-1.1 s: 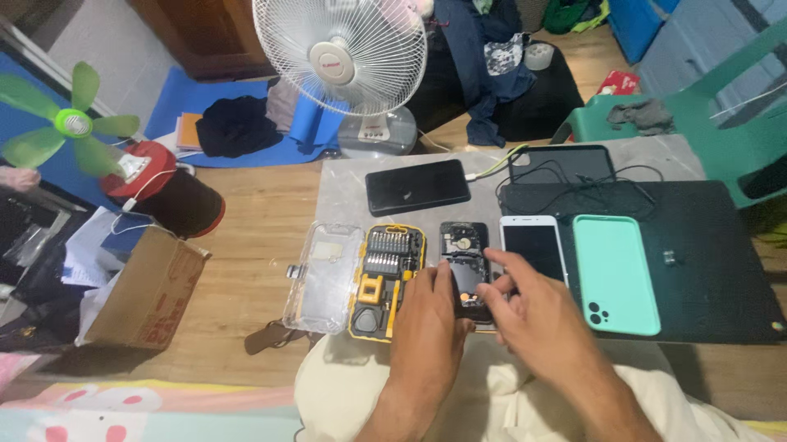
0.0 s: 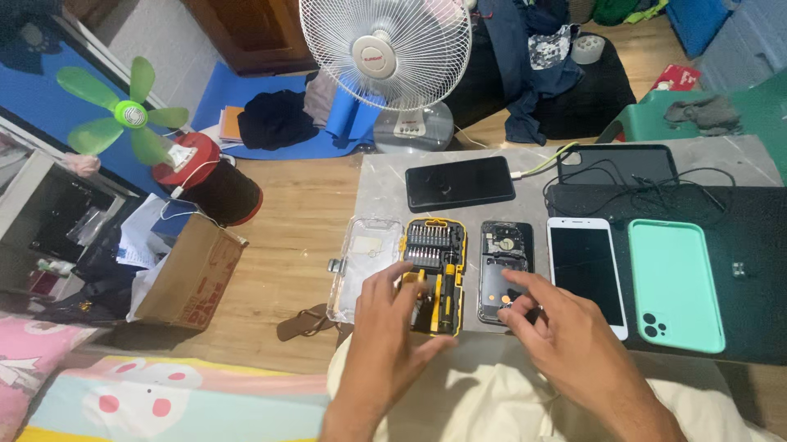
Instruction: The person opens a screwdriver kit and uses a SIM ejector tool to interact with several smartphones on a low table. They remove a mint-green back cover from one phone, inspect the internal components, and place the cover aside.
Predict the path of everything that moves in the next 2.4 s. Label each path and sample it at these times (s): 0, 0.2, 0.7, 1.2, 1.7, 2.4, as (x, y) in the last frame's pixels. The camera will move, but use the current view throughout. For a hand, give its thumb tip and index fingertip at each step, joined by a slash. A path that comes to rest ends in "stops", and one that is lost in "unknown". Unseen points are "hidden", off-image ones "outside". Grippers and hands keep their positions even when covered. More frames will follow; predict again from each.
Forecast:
black and yellow screwdriver handle: (449, 295) (449, 295) (460, 282) (464, 269) (483, 278) (490, 281)
left hand: (450, 345)/(427, 286) (471, 321)/(435, 314) (456, 307)/(437, 310) (470, 302)/(445, 307) (417, 271)/(407, 268) (408, 259)/(400, 254)
right hand: (501, 314)/(504, 272) (507, 306)/(516, 265) (526, 304)/(536, 265) (477, 302)/(464, 269) (489, 291)/(479, 263) (488, 297)/(481, 265)

